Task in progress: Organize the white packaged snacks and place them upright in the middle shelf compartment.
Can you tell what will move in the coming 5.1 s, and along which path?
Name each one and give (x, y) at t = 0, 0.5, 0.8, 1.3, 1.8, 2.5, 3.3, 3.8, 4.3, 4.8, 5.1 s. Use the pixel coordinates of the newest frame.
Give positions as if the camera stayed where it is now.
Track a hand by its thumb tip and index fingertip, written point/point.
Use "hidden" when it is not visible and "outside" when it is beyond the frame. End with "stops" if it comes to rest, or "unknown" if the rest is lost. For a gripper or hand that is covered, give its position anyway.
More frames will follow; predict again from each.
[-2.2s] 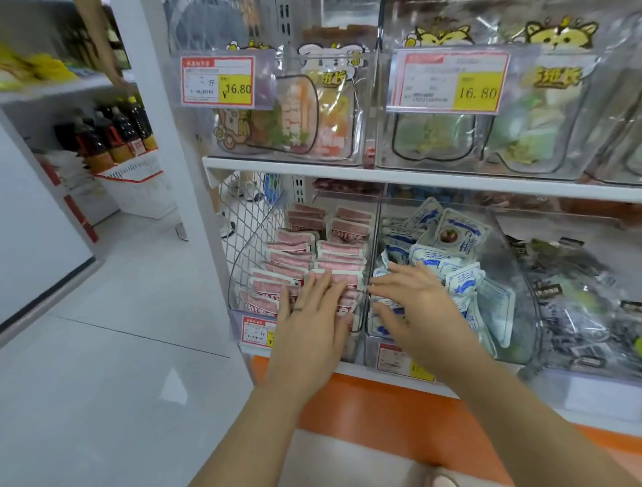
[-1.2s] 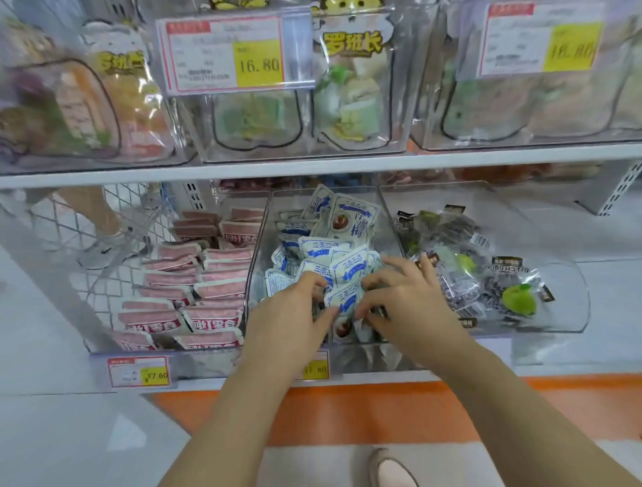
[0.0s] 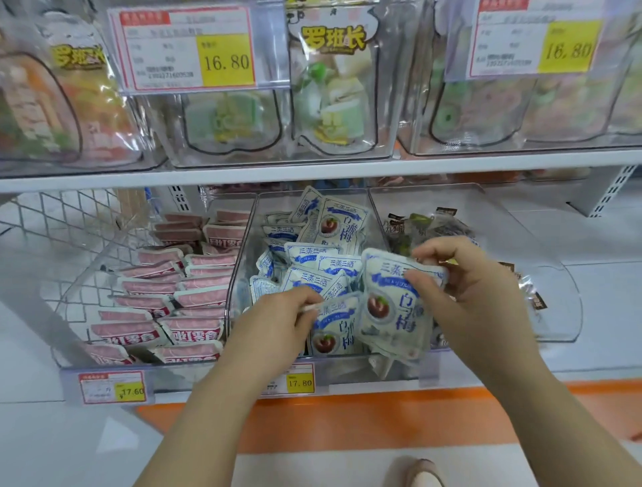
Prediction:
white and blue plum packet: (399, 304) (378, 291) (347, 311) (336, 340) (357, 341) (361, 345) stops
white and blue plum packet: (335, 326) (344, 341) hidden hidden hidden hidden hidden hidden hidden hidden hidden
white and blue plum packet: hidden hidden hidden hidden (331, 302) (327, 310) (340, 321) (338, 327) (335, 333) (338, 325) (319, 330)
white and blue plum packet: hidden hidden hidden hidden hidden (364, 312) (368, 302) (363, 306) (363, 277) (331, 265) (344, 300)
left hand: (317, 303)/(324, 308) (331, 314)/(340, 323) (305, 295)/(319, 302) (319, 290)/(332, 313) (343, 324)/(351, 309) (322, 345)/(357, 326) (334, 331)/(349, 326) (333, 323)/(341, 326) (321, 306)/(338, 288) (316, 325)/(351, 308) (329, 287)/(342, 279)
right hand: (403, 268)/(411, 267) (400, 259)/(397, 236) (359, 284)/(363, 276) (342, 328)/(332, 323) (359, 319)/(349, 323) (329, 289)/(337, 288) (339, 279)/(333, 283) (345, 275)/(339, 284) (373, 248)/(362, 214) (353, 247)/(344, 223) (350, 270)/(347, 273)

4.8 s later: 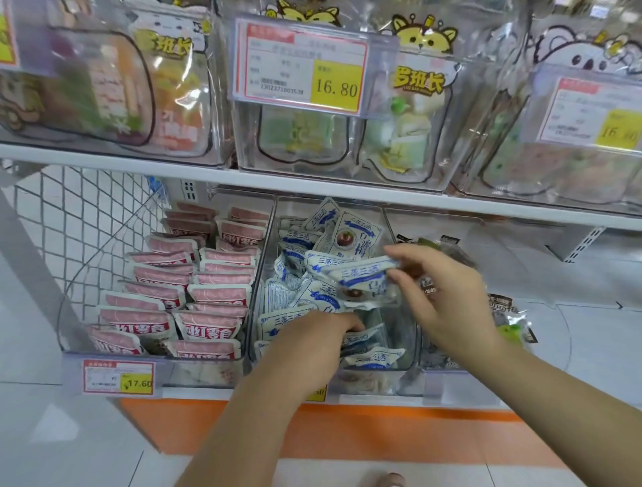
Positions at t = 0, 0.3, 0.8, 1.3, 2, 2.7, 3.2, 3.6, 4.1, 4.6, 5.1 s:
white and blue plum packet: (372, 362) (372, 362) (372, 362) (372, 362) (372, 362) (372, 362) (372, 362) (363, 358) (378, 343) (371, 361) (371, 361)
white and blue plum packet: (365, 281) (366, 315) (367, 331) (353, 333) (364, 314) hidden hidden hidden hidden hidden hidden
white and blue plum packet: hidden hidden (374, 312) (370, 313) (378, 272) (388, 299) (366, 326) (359, 335) (361, 322) (353, 336) (350, 341)
left hand: (332, 335)/(367, 322) (358, 301)/(369, 295) (355, 317)/(361, 315) (324, 323)/(335, 323) (357, 282)/(353, 284) (394, 318)/(393, 277) (376, 337)/(359, 315) (349, 303)/(349, 290) (330, 315)/(343, 303) (357, 292)/(358, 301) (360, 282)/(368, 281)
right hand: (391, 267)/(382, 243) (371, 286)/(369, 289) (372, 288)/(366, 290) (369, 285)/(365, 289) (425, 269)/(422, 260) (406, 303)/(427, 275) (388, 320)/(387, 302) (384, 369)/(381, 366) (407, 351)/(387, 347) (406, 368)/(380, 368) (404, 377)/(378, 369)

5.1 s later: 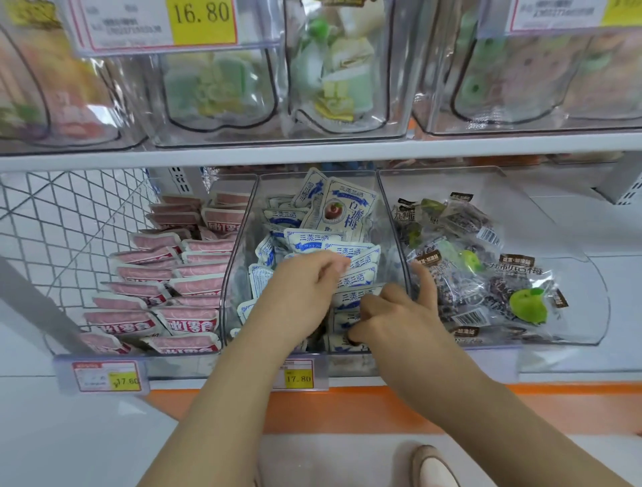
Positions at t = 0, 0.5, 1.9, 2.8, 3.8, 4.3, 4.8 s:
white and blue plum packet: (346, 321) (372, 320) stops
white and blue plum packet: hidden (268, 313) (268, 313) (277, 311) (277, 326) (265, 316) (293, 312)
white and blue plum packet: hidden (307, 279) (307, 279) hidden hidden hidden (322, 277)
left hand: (341, 258)/(354, 256) (362, 302)/(385, 274) (358, 312)/(369, 270) (245, 305)/(277, 286) (273, 294)/(279, 270) (237, 278)/(266, 259) (287, 293)/(286, 274)
right hand: (401, 357)/(369, 351) (392, 286)/(370, 278) (361, 243)/(352, 248) (313, 298)/(310, 304) (279, 316)/(276, 312) (271, 309)/(273, 303) (334, 256)/(342, 260)

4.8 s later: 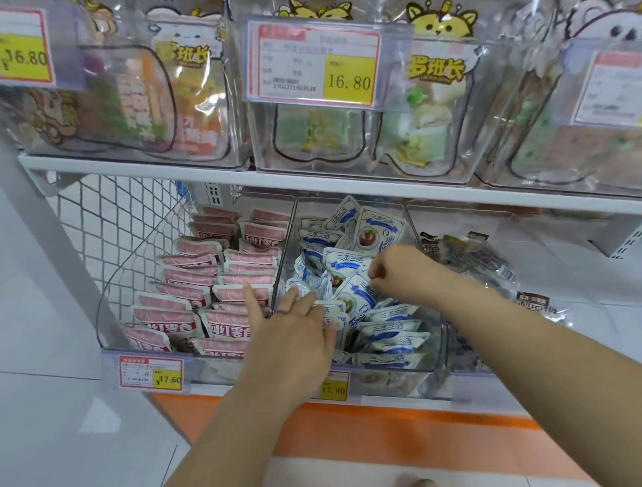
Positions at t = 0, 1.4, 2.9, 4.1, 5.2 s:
white and blue plum packet: (355, 297) (322, 291) (338, 249) (317, 285) (328, 290)
left hand: (332, 308)/(325, 291) (318, 347)/(321, 332) (322, 319)/(323, 304) (313, 324)/(316, 295) (315, 333)/(317, 304)
right hand: (368, 279)/(373, 283) (322, 292)/(327, 289) (337, 242)/(352, 211) (320, 304)/(312, 298) (322, 282)/(328, 291)

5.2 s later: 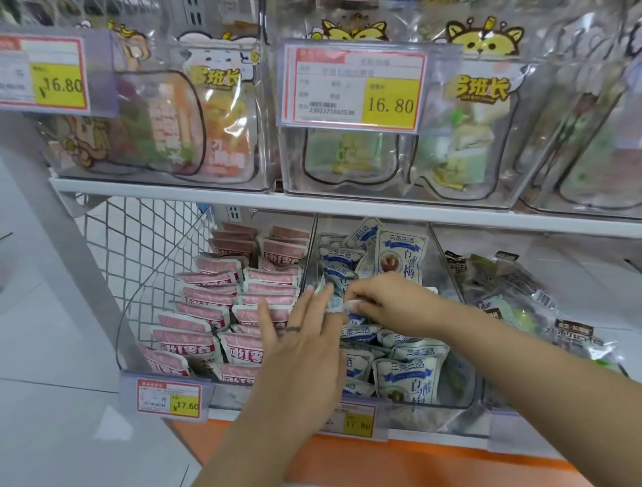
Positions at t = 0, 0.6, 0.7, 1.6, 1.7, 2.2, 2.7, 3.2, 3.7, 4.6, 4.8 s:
white and blue plum packet: (351, 313) (365, 335) (364, 336) hidden hidden hidden hidden hidden hidden hidden hidden
white and blue plum packet: hidden (344, 298) (356, 306) (356, 315) (355, 315) (357, 316) (363, 305) (415, 307) (384, 314) stops
left hand: (337, 360)/(340, 329) (336, 374)/(348, 336) (337, 354)/(347, 318) (321, 338)/(354, 297) (323, 337)/(353, 296) (318, 335)/(348, 300) (314, 335)/(343, 305) (314, 341)/(343, 314) (317, 336)/(340, 314) (314, 338)/(336, 314) (315, 336)/(339, 309)
right hand: (345, 304)/(351, 314) (342, 280)/(337, 278) (339, 286)/(349, 300) (336, 304)/(339, 305) (336, 310)/(333, 300) (332, 304)/(339, 304) (363, 290)/(358, 285) (454, 299)/(440, 287) (347, 281)/(331, 282) (328, 323)/(324, 289) (327, 326)/(330, 303)

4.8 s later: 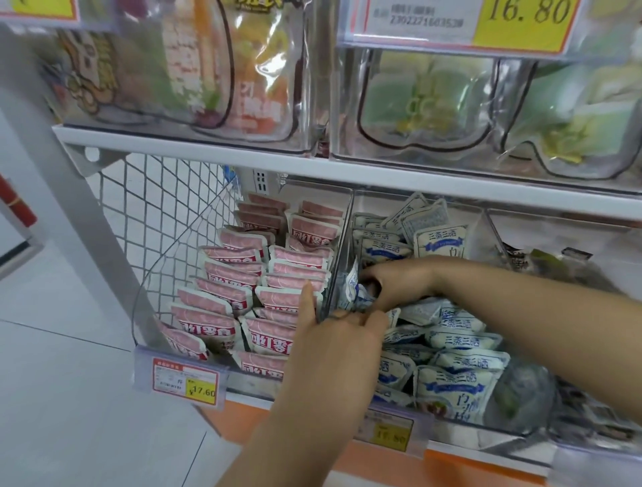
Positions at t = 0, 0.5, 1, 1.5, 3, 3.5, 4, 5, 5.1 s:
white and blue plum packet: (364, 296) (396, 296) (420, 328) (419, 344) (455, 281) (479, 267) (391, 283) (369, 295) (369, 295)
left hand: (346, 331)/(375, 301) (349, 324)/(390, 274) (353, 326)/(390, 303) (348, 258)/(358, 247) (426, 274)/(420, 300) (398, 283)/(390, 243) (363, 297)/(382, 269) (315, 287)/(336, 270) (316, 285)/(336, 271)
right hand: (357, 316)/(360, 291) (391, 268)/(389, 276) (401, 284)/(402, 297) (404, 297)/(404, 310) (483, 301)/(494, 264) (508, 259)/(501, 254) (392, 306)/(379, 248) (401, 250)/(393, 256) (390, 245)/(384, 248)

